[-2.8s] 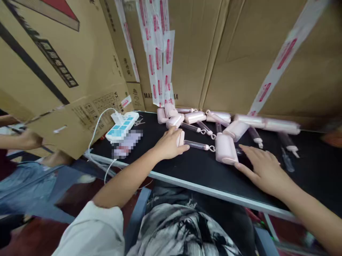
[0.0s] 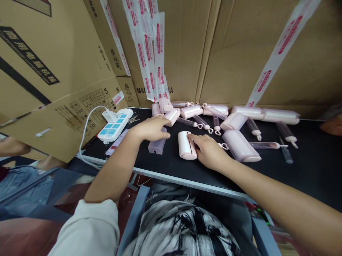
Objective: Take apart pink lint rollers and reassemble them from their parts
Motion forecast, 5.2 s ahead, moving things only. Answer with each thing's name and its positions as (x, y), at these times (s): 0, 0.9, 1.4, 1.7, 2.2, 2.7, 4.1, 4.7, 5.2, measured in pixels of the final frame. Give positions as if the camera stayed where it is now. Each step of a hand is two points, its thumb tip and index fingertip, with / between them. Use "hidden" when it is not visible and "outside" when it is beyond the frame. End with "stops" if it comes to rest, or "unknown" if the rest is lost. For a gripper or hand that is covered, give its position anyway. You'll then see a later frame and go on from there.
pink roller frame with clear handle: (193, 146) (191, 146) (191, 145) (196, 137) (215, 143) (202, 124) (186, 117) (183, 117) (182, 115)
white lint paper roll: (184, 144) (182, 145) (183, 145) (188, 134) (200, 131) (191, 109) (172, 109) (169, 107) (166, 105)
pink heart-loop handle plug: (224, 146) (224, 148) (224, 146) (225, 148) (226, 151) (227, 155) (214, 128) stops
left hand: (169, 136)/(172, 125) (178, 125)/(182, 117) (193, 134)/(195, 123) (198, 125)/(193, 118) (195, 110)/(192, 122) (202, 117)/(192, 113) (187, 118)/(181, 103) (184, 116)/(178, 104) (181, 114)/(177, 102)
right hand: (196, 146)/(187, 136) (196, 149)/(187, 139) (195, 146)/(190, 137) (200, 140)/(197, 132) (203, 144)/(210, 132) unknown

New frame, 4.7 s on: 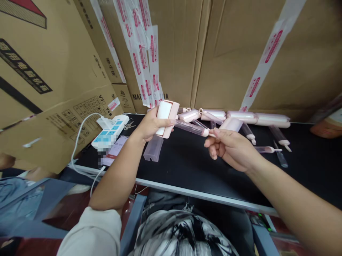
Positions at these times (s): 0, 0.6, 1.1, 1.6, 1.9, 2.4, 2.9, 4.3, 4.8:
pink roller frame with clear handle: (178, 124) (176, 123) (176, 125) (190, 131) (178, 122) (175, 119) (172, 117) (201, 150) (201, 158)
white lint paper roll: (164, 114) (160, 113) (161, 115) (162, 122) (162, 125) (142, 126) (158, 122) (194, 133) (197, 141)
pink heart-loop handle plug: (208, 133) (208, 132) (210, 136) (210, 139) (205, 147) hidden hidden hidden hidden
left hand: (178, 123)/(173, 111) (175, 122)/(171, 110) (174, 122)/(172, 115) (191, 137)/(190, 112) (195, 146)/(196, 142) (183, 135)/(182, 132) (192, 143)/(196, 138) (201, 147)/(200, 129) (204, 156)/(202, 138)
right hand: (211, 129)/(205, 136) (212, 135)/(208, 134) (208, 140)/(204, 134) (203, 141)/(213, 151) (198, 151)/(206, 156) (205, 143)/(211, 144) (186, 159)/(184, 151) (210, 139)/(202, 135) (210, 142)/(210, 137)

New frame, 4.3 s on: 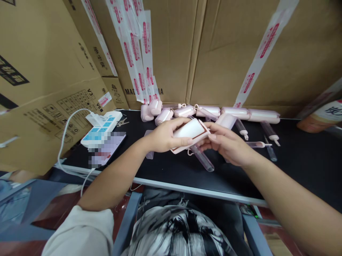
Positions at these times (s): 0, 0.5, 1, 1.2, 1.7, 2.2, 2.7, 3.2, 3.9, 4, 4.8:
pink roller frame with clear handle: (196, 147) (197, 155) (191, 146) (191, 145) (191, 145) (202, 147) hidden hidden (189, 147) (188, 148) (191, 153)
white lint paper roll: (189, 130) (192, 138) (182, 135) (182, 135) (182, 133) (190, 148) (191, 163) (194, 164) (164, 135) (163, 136) (176, 124)
left hand: (196, 144)/(195, 125) (199, 153)/(198, 134) (197, 149)/(191, 127) (197, 148)/(190, 129) (198, 145)/(190, 129) (192, 156)/(191, 147) (188, 161)/(185, 158) (189, 161)/(187, 158) (174, 123)/(162, 118) (168, 116)/(160, 113) (173, 106)/(171, 112)
right hand: (206, 136)/(197, 132) (205, 138)/(205, 134) (189, 156)/(194, 160) (188, 157)/(194, 159) (189, 156)/(194, 160) (201, 151)/(203, 148) (200, 165)/(202, 163) (204, 166)/(203, 167) (201, 141)/(196, 129) (197, 139)/(192, 130) (184, 138)/(183, 126)

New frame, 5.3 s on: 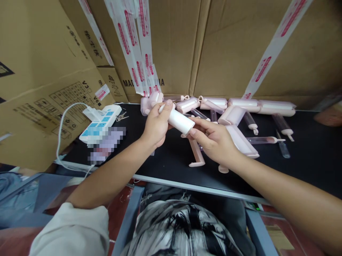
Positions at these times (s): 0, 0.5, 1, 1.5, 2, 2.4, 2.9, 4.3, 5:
white lint paper roll: (180, 121) (181, 123) (163, 106) (160, 106) (183, 126) (186, 128) (197, 115) (206, 115) (183, 127)
round pink end cap: (191, 129) (194, 131) (176, 142) (172, 148) (168, 153) stops
round pink end cap: (162, 110) (165, 112) hidden hidden hidden (166, 124) hidden (168, 140) (168, 140)
left hand: (173, 98)/(172, 104) (176, 105)/(170, 111) (153, 84)/(153, 99) (150, 84)/(151, 97) (183, 116)/(168, 110) (179, 135)/(170, 117) (170, 130)/(168, 129) (175, 128)/(177, 128) (181, 122)/(187, 110)
right hand: (189, 131)/(183, 122) (192, 134)/(184, 126) (179, 145)/(182, 146) (156, 165)/(159, 164) (182, 133)/(187, 119) (186, 135)/(183, 124) (194, 121)/(196, 114) (202, 119)/(202, 111) (185, 131)/(188, 120)

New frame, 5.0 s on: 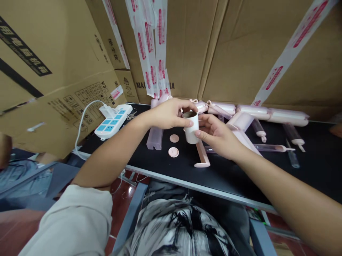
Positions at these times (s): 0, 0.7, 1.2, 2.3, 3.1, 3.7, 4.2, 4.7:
pink roller frame with clear handle: (203, 152) (203, 152) (203, 152) (203, 147) (207, 148) (220, 138) (217, 140) (210, 139)
white lint paper roll: (191, 127) (167, 124) (163, 136) hidden (165, 125) stops
left hand: (190, 123)/(196, 112) (168, 124)/(171, 114) (170, 127)/(162, 129) unknown
right hand: (193, 131)/(196, 121) (213, 144)/(204, 133) (212, 148)/(203, 139) (211, 150)/(204, 147) (222, 148)/(215, 138) (216, 141)/(214, 136) (218, 141)/(213, 136) (213, 141)/(210, 138)

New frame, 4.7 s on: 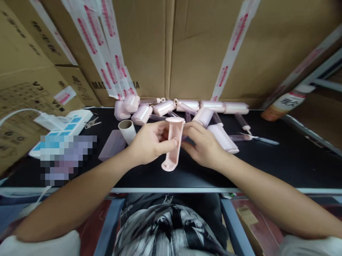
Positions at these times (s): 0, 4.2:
pink roller frame with clear handle: (175, 143) (168, 147)
left hand: (182, 145)/(180, 134) (171, 123)/(180, 139)

